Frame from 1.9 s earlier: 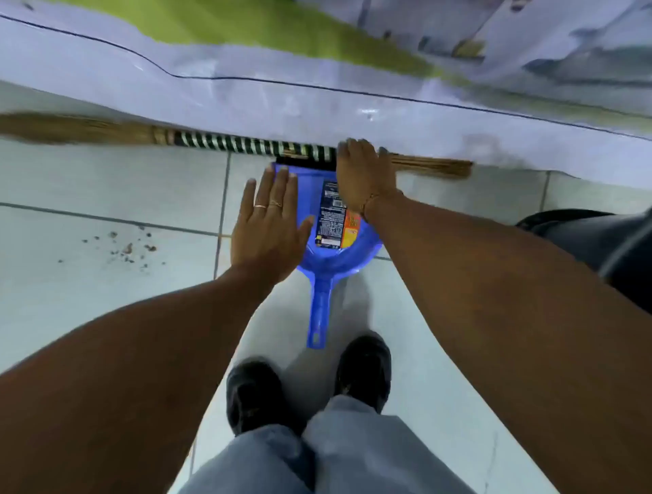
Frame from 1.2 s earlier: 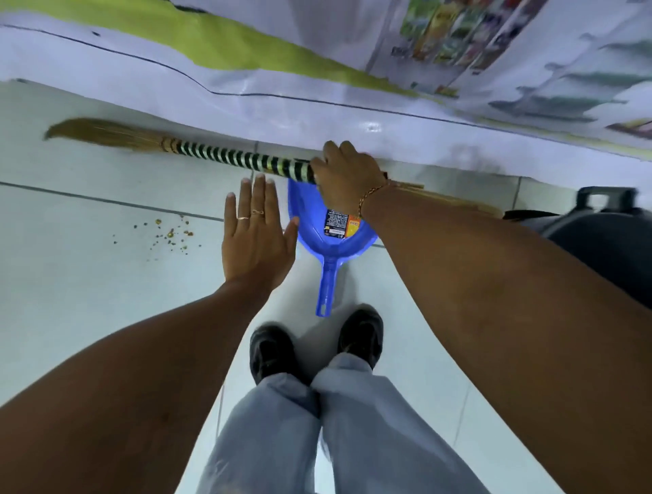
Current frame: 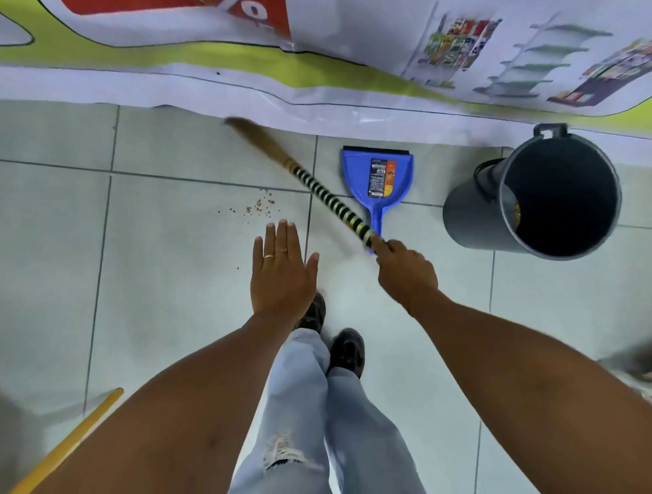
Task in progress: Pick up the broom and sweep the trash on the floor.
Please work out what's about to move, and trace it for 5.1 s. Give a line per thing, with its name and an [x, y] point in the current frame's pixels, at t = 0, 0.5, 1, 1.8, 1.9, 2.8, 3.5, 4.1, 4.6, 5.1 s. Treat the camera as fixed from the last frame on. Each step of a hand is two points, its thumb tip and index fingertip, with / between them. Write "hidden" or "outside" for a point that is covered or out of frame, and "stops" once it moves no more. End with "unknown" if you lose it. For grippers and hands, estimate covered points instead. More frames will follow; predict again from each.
straw broom with striped handle: [328, 198] [320, 276] [277, 291] [241, 351] [234, 343] [260, 178] [285, 190] [269, 304] [285, 346] [256, 330]
left hand: [313, 255]/[284, 227] [284, 289]/[254, 258] [228, 322]/[203, 289] [182, 336]/[157, 305] [171, 336]/[145, 306] [222, 236]/[192, 221] [240, 220]/[204, 203] [206, 294]/[178, 276] [174, 360]/[148, 333] [152, 357]/[119, 330]
right hand: [385, 260]/[374, 234] [360, 313]/[354, 296] [326, 349]/[318, 322] [244, 407]/[252, 398] [242, 397]/[249, 386] [297, 206]/[298, 201] [333, 177]/[326, 180] [339, 331]/[325, 311] [332, 377]/[329, 358] [332, 388]/[322, 355]

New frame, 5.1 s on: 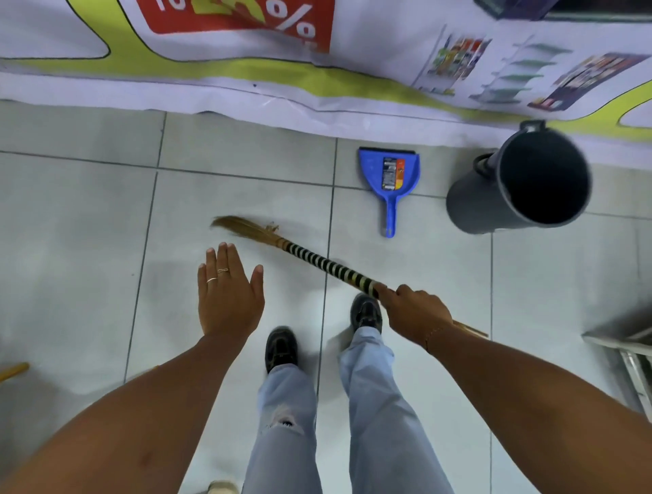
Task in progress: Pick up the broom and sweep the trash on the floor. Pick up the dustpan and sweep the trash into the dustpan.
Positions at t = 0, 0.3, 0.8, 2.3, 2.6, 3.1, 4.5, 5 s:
straw broom with striped handle: [322, 263] [347, 262] [300, 300] [458, 195] [436, 213] [434, 218] [321, 262] [342, 265]
blue plastic dustpan: [389, 177] [389, 177] [389, 177] [389, 177] [386, 176] [379, 181] [248, 283] [239, 269]
left hand: [253, 272]/[224, 254] [251, 260]/[223, 238] [235, 279]/[211, 254] [415, 205]/[393, 199] [404, 218]/[385, 213] [383, 213]/[374, 213] [234, 318]/[223, 312] [225, 309]/[212, 297]
right hand: [387, 302]/[375, 281] [363, 309]/[365, 306] [310, 336]/[315, 337] [463, 229]/[469, 236] [439, 253]/[443, 255] [442, 260]/[447, 255] [340, 286]/[341, 277] [365, 288]/[362, 278]

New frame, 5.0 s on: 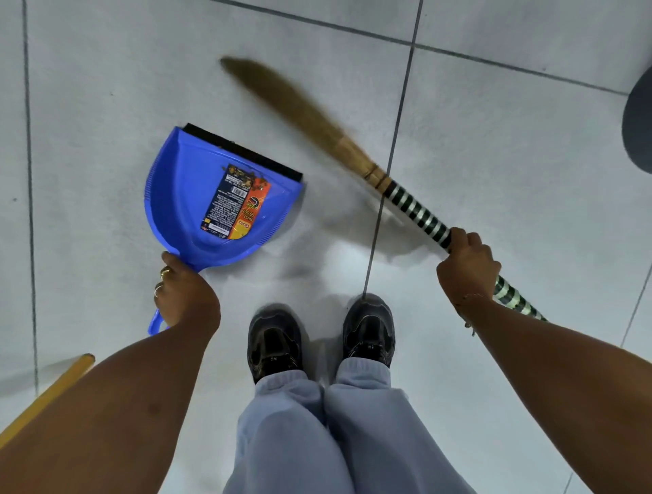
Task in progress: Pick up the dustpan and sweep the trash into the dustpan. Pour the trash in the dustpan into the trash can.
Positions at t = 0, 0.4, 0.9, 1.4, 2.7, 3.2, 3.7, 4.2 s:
straw broom with striped handle: [418, 214] [399, 219] [400, 230] [403, 212] outside outside outside outside
blue plastic dustpan: [218, 204] [214, 204] [213, 211] [223, 207] outside outside outside outside
left hand: [189, 283]/[162, 257] [186, 285]/[156, 257] [181, 293]/[153, 263] [198, 295]/[178, 278] outside unknown
right hand: [464, 266]/[455, 242] [450, 257]/[438, 233] [449, 271]/[439, 247] [446, 279]/[440, 239] outside outside outside outside

